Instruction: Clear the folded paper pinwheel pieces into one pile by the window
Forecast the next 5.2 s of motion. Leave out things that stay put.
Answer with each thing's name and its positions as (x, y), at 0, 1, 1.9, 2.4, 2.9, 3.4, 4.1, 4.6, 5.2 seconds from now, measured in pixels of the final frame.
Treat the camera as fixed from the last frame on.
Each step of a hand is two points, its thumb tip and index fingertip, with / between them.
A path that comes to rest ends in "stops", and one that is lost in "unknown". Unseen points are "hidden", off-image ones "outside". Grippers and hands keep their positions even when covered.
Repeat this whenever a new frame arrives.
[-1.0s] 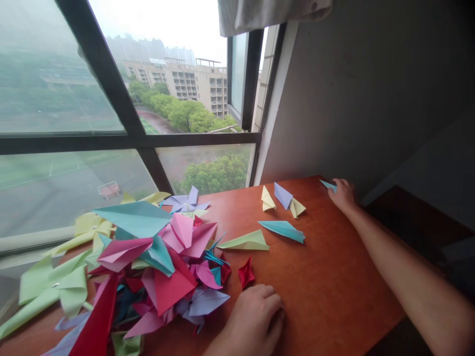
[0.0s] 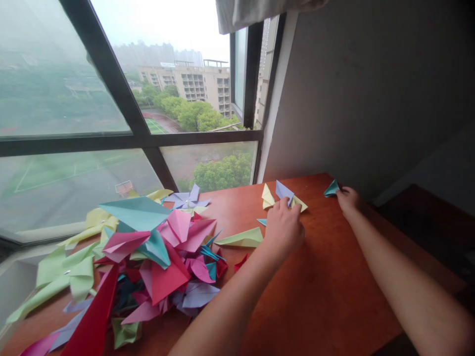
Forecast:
teal paper plane: (328, 192) (312, 199) (279, 221) (232, 224) (151, 223) (167, 223) (174, 229) stops
teal paper plane: (263, 222) (263, 222) (263, 222) (263, 222) (263, 222) (263, 222) (283, 237) (263, 249) (204, 270)
lavender paper plane: (284, 192) (296, 193) (236, 232) (185, 233) (137, 234) (107, 273) (103, 289) stops
yellow paper plane: (300, 204) (300, 212) (308, 228) (249, 226) (157, 247) (159, 252) (162, 257) stops
left hand: (299, 224)/(301, 210) (292, 214)/(296, 204) (228, 276)/(228, 247) unknown

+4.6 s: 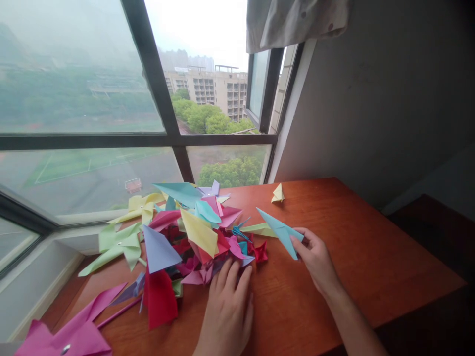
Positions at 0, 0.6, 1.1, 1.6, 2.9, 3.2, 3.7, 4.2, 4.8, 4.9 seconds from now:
light green paper plane: (260, 229) (260, 229) (260, 229) (263, 230) (269, 232) (271, 232) (265, 240) (253, 244) stops
teal paper plane: (282, 232) (236, 243) stops
left hand: (241, 294)/(252, 266) (221, 297)/(232, 278) (227, 316)/(241, 299) (235, 320)/(251, 307) (240, 318)/(254, 312) stops
right hand: (291, 237)/(290, 234) (247, 255)/(241, 245) (284, 234)/(279, 227) (279, 238)/(271, 237) (285, 241)/(277, 232) (282, 238)/(279, 230) (275, 234)/(273, 234) (265, 243)/(262, 244) (264, 239)/(261, 242) (269, 230)/(267, 231)

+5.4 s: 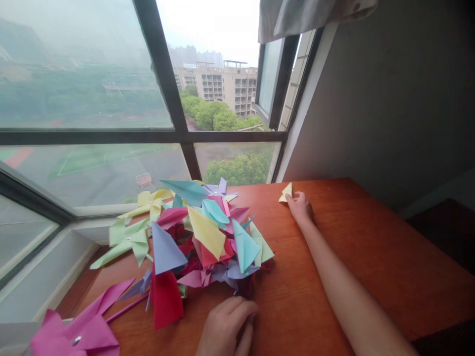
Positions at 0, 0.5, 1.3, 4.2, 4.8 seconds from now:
yellow paper plane: (286, 193) (300, 224) (297, 350) hidden hidden
left hand: (245, 320)/(259, 320) (247, 319)/(259, 319) (261, 340)/(264, 317) (239, 323)/(254, 320) (268, 318)/(271, 318)
right hand: (291, 194)/(293, 190) (302, 234)/(304, 235) (300, 316)/(301, 329) unknown

